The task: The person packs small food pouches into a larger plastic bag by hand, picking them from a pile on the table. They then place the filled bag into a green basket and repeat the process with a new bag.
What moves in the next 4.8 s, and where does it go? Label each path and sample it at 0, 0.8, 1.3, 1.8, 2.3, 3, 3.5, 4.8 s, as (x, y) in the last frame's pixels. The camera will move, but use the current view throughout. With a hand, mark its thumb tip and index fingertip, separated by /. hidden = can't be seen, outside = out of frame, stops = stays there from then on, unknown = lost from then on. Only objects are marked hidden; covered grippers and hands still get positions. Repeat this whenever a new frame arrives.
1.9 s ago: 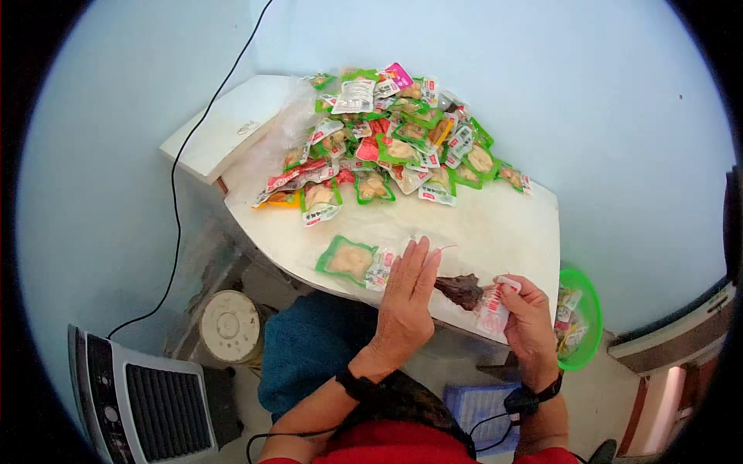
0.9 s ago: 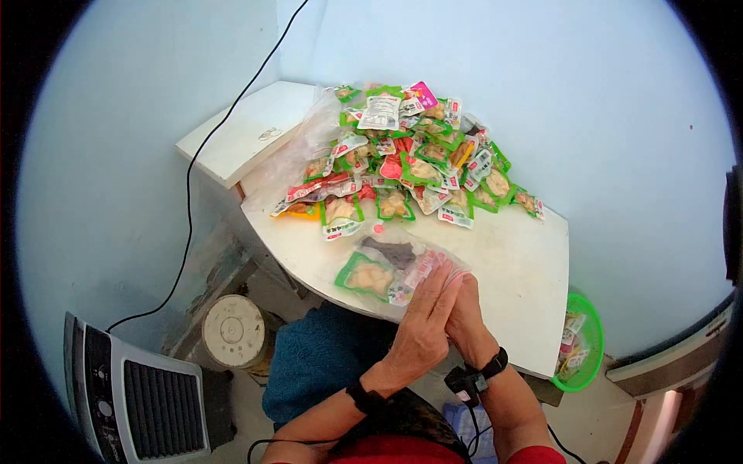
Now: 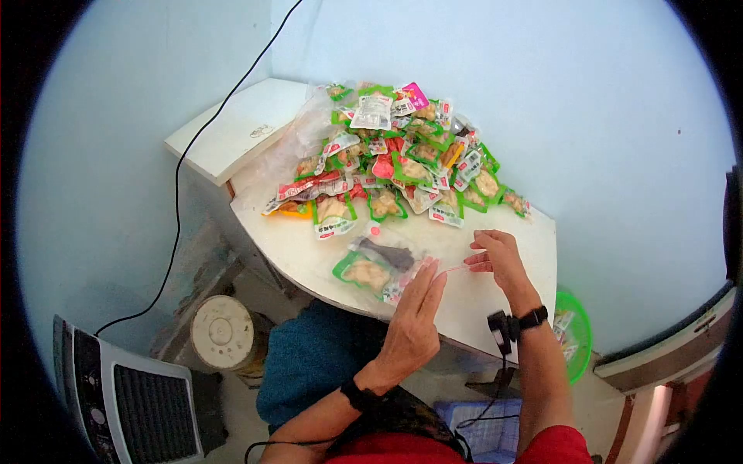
green and white chicken feet pouch: (447, 205) (490, 241) (488, 314) (425, 283) (377, 276) (363, 276) stops
red meat snack pouch: (384, 165) (384, 165) (384, 165) (384, 165) (384, 165) (384, 165) (384, 165) (504, 227)
left hand: (424, 317)/(442, 274) (421, 319)/(439, 276) (436, 321)/(454, 274) (443, 331)/(459, 282) (461, 332)/(453, 279) (456, 322)/(449, 276) (441, 318)/(450, 283) (435, 325)/(455, 290)
right hand: (478, 229)/(474, 238) (508, 239)/(510, 241) (517, 309)/(517, 302) (468, 290)/(459, 280) (416, 291)/(410, 282) (404, 288)/(402, 270) (483, 256)/(473, 255) (524, 239)/(524, 232)

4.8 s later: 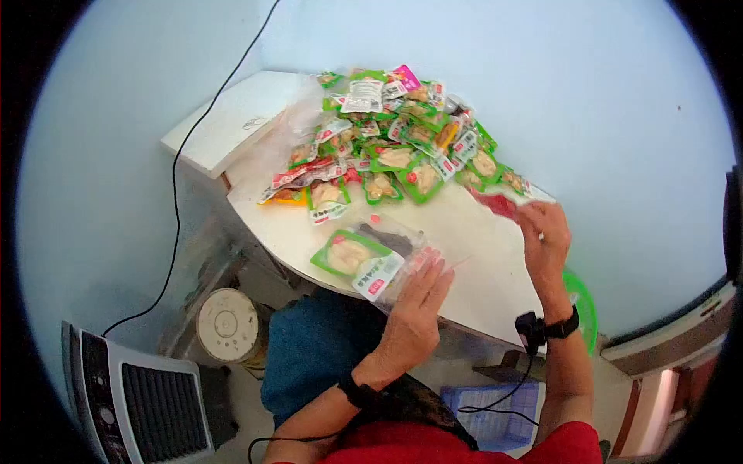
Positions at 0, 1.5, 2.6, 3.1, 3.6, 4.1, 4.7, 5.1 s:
clear zip bag (first): (381, 258) (403, 263) (402, 263) (408, 267) (407, 268) (417, 308) (330, 389) (332, 390)
red meat snack pouch: (498, 204) (486, 309) (397, 240) (405, 239) (405, 239) hidden hidden hidden
left hand: (431, 307)/(449, 270) (445, 316)/(473, 277) (448, 324)/(473, 285) (412, 337)/(428, 294) (425, 331)/(439, 308) (354, 328)/(370, 309) (275, 372)/(292, 375) (293, 381)/(272, 355)
right hand: (521, 216)/(521, 210) (498, 303)/(490, 289) (430, 257)/(417, 255) (485, 281)/(477, 274) (474, 293)/(469, 265) (481, 305)/(489, 298) (370, 350)/(371, 351) (362, 346)/(363, 351)

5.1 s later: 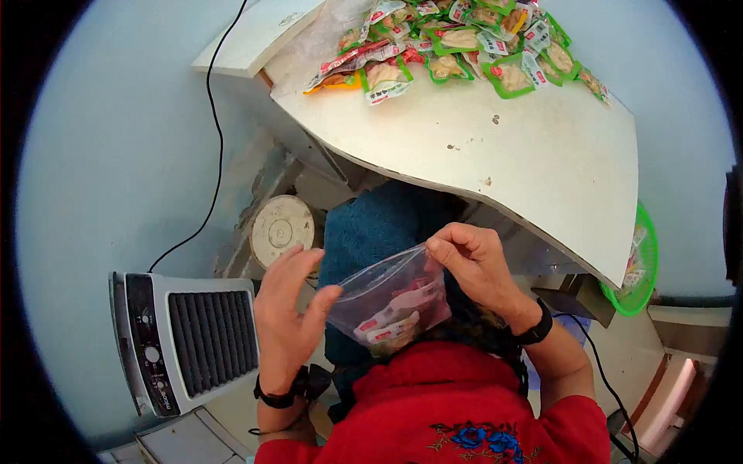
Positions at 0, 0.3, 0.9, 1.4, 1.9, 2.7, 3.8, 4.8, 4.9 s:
clear zip bag (first): (389, 302) (408, 297) (417, 308) (415, 316) (398, 318) (419, 315) (417, 335) (466, 263) (463, 260)
small green snack pouch: (392, 333) hidden hidden hidden hidden hidden hidden (458, 296) (458, 293)
left hand: (343, 290)/(319, 258) (402, 294)/(384, 265) (403, 294)/(397, 292) (405, 297)/(399, 297) (348, 324)/(343, 322) (399, 313)/(396, 309) (425, 317)/(425, 314) (430, 268)/(437, 247) (422, 251)/(433, 235)
right hand: (430, 245)/(430, 252) (432, 254)/(432, 257) (444, 267)/(444, 266) (427, 286)/(429, 285) (435, 281)/(435, 283) (450, 278)/(445, 272) (453, 337)/(444, 294) (523, 244)/(493, 231) (562, 255)/(494, 221)

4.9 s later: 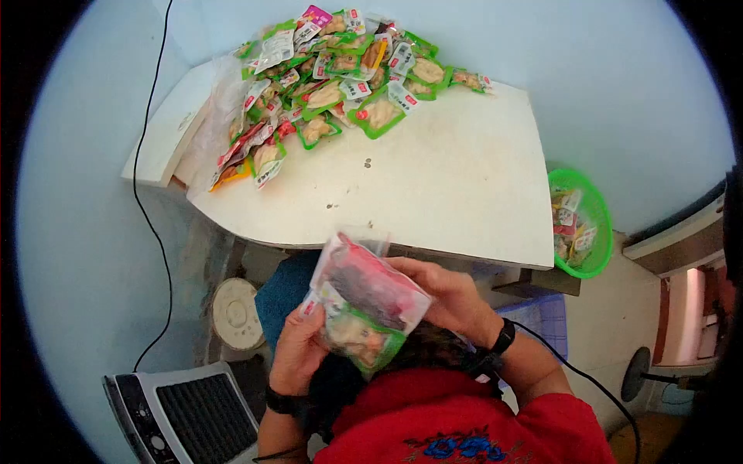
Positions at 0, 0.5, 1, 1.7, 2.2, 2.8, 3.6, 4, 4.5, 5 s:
clear zip bag (first): (365, 302) (385, 279) (377, 299) (605, 151) (575, 241) (567, 234) (573, 228) stops
small green snack pouch: (358, 333) (374, 313) (385, 336) (589, 171) hidden hidden hidden hidden hidden hidden
clear pouch of dark meat: (367, 295) (385, 270) (379, 294) (603, 145) hidden hidden hidden hidden hidden hidden
red meat snack pouch: (381, 276) (394, 245) (379, 269) (613, 133) hidden hidden hidden hidden hidden hidden
left hand: (319, 305)/(332, 287) (335, 298)/(346, 277) (339, 301)/(340, 270) (345, 285)/(357, 279) (359, 303)/(366, 300) (366, 293)/(371, 287) (253, 215)/(257, 209) (214, 184)/(201, 176) (216, 159)/(205, 153) (176, 147)/(189, 140)
right hand: (431, 276)/(373, 261) (394, 308)/(386, 274) (397, 314)/(389, 274) (602, 167)/(604, 155) (583, 246)/(581, 239) (572, 230)/(575, 224) (576, 185)/(570, 179) (461, 143)/(430, 152) (381, 134)/(358, 151) (390, 132)/(366, 145)

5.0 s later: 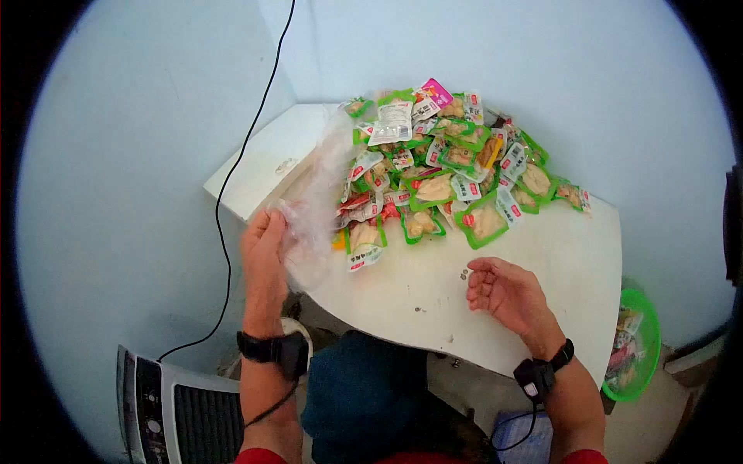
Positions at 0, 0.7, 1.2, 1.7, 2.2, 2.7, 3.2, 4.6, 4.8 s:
clear zip bag (second): (308, 232) (450, 285) (428, 297) (431, 286) (426, 305) (454, 297) (435, 299) (405, 297) (390, 302)
left hand: (278, 212)/(293, 207) (375, 270)/(383, 278) (363, 278)/(367, 284) (361, 294)/(352, 283) (367, 303)/(354, 292) (483, 307)/(467, 313) (474, 312)/(467, 313) (447, 318)/(430, 306) (455, 329)/(443, 309)
right hand: (498, 261)/(472, 266) (494, 258)/(487, 270) (479, 275)/(481, 287) (484, 264)/(482, 279) (470, 282)/(470, 296) (467, 284)/(477, 298) (468, 285)/(479, 301) (457, 307)/(438, 285) (462, 305)/(435, 279)

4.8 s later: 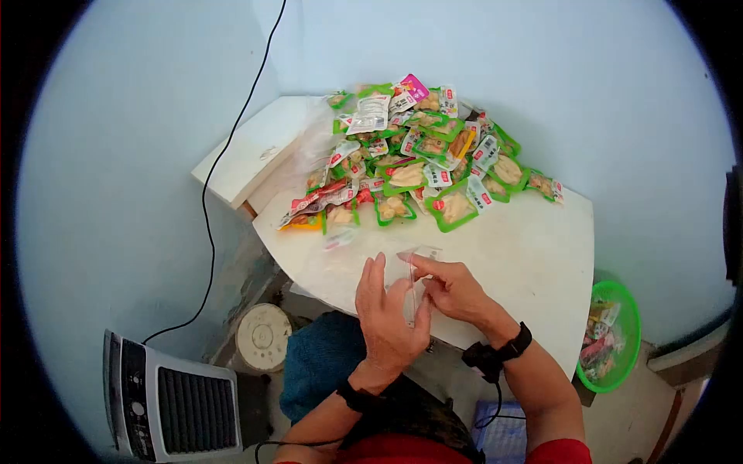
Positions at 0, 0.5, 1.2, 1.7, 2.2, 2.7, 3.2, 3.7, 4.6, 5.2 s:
clear zip bag (second): (358, 271) (354, 275) (304, 285) (228, 281) (266, 262) (298, 252) (316, 232) (357, 229) (356, 234) (337, 232)
red and white meat snack pouch: (318, 195) (318, 195) (318, 195) (311, 202) (390, 211) (443, 221) (447, 218) (465, 252) (464, 244) (397, 246)
orange snack pouch: (304, 222) (304, 222) (304, 222) (293, 228) (344, 233) (341, 233) (373, 230) (402, 229) (402, 229) hidden
white-backed printed snack pouch: hidden (334, 203) (334, 203) (299, 219) (375, 199) (414, 222) (423, 220) (434, 218) stops
green and white chicken feet pouch (second): (340, 222) (340, 222) (340, 222) (378, 221) (424, 220) (479, 219) (476, 244) stops
left hand: (420, 302)/(408, 280) (404, 304)/(410, 279) (328, 322)/(336, 298) (234, 335)/(233, 305) (271, 306)/(273, 272) (294, 286)/(296, 247) (318, 280)/(323, 238) (365, 267)/(370, 224) (380, 273)/(376, 229) (388, 279)/(381, 231)
right hand: (429, 282)/(402, 254) (428, 276)/(413, 264) (329, 219)/(323, 205) (297, 229)/(307, 203) (392, 233)/(369, 218) (429, 252)/(410, 238) (388, 242)/(380, 232) (472, 243)/(483, 208) (478, 217)/(480, 215) (414, 244)/(408, 232)

